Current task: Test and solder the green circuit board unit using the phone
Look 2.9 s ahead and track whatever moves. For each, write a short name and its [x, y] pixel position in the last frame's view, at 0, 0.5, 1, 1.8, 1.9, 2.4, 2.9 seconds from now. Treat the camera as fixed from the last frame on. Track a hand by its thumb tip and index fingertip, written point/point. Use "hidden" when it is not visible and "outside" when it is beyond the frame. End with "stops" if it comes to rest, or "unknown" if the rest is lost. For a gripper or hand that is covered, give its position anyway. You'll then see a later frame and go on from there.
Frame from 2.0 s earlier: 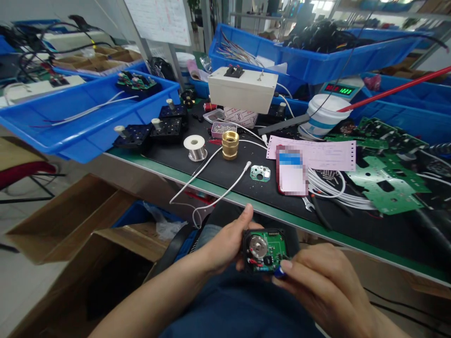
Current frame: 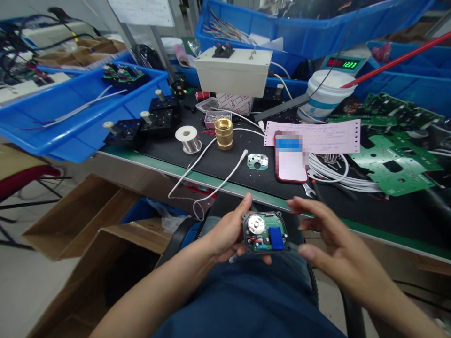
green circuit board unit in black housing: [265, 233] [273, 243] [273, 241] [273, 241] [273, 241] [271, 240] [283, 230]
left hand: [250, 194]/[271, 235] [254, 204]/[274, 228] [275, 255]/[266, 215] [256, 241]/[265, 217] [256, 239]/[266, 217] [255, 226]/[259, 225] [243, 238]/[251, 242]
right hand: [301, 246]/[296, 203] [276, 265]/[282, 218] [273, 264]/[285, 219] [271, 265]/[290, 213] [272, 263]/[290, 213] [271, 256]/[283, 221] [279, 250]/[301, 207]

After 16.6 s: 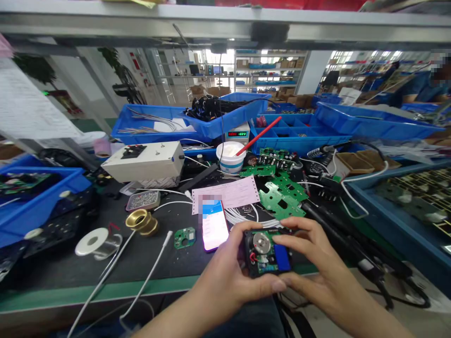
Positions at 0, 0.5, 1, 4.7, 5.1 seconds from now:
green circuit board unit in black housing: [268, 253] [268, 266] [275, 266] [263, 254] [263, 255]
black electric screwdriver: [340, 237] [340, 237] [340, 237] hidden [331, 219]
left hand: [287, 287]/[263, 234] [284, 302]/[260, 242] [289, 301]/[265, 243] [272, 276]/[259, 242] [273, 273]/[259, 241]
right hand: [281, 273]/[275, 244] [297, 287]/[290, 303] [307, 305]/[304, 324] unknown

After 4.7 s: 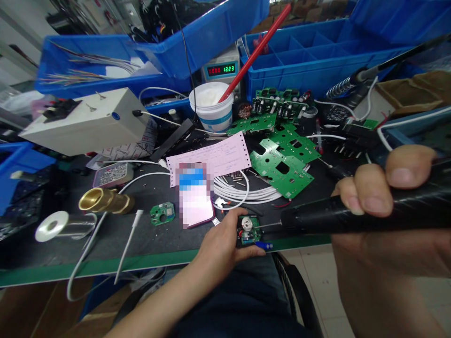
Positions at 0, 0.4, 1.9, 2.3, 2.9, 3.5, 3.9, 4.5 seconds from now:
green circuit board unit in black housing: [250, 230] [251, 231] [249, 226] [249, 226] [249, 225] [241, 222] [236, 227] [206, 211]
black electric screwdriver: hidden [367, 209] hidden [379, 224] [389, 224] outside [423, 223] hidden
left hand: [260, 253]/[246, 217] [261, 251]/[246, 216] [258, 242]/[242, 211] [258, 242]/[243, 210] [259, 241]/[243, 210] [251, 232]/[234, 207] [249, 244]/[229, 211] [216, 242]/[203, 191]

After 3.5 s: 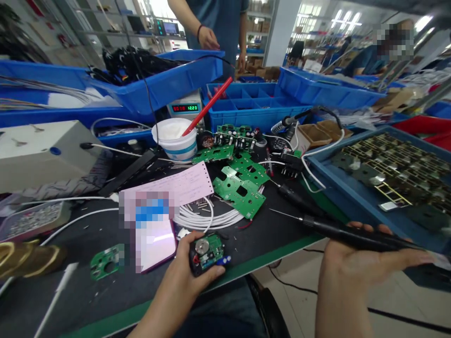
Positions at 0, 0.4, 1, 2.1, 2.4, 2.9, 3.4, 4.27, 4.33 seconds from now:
green circuit board unit in black housing: [208, 253] [200, 260] [161, 249] [36, 159] [44, 178] [76, 192] [86, 193] [69, 179] [63, 175]
black electric screwdriver: [359, 238] [322, 227] [177, 188] stops
left hand: [217, 262]/[201, 238] [212, 277]/[195, 243] [168, 281]/[161, 227] [43, 172]/[69, 155] outside/[61, 154] [34, 166]/[68, 175] [60, 171]/[74, 177] outside outside

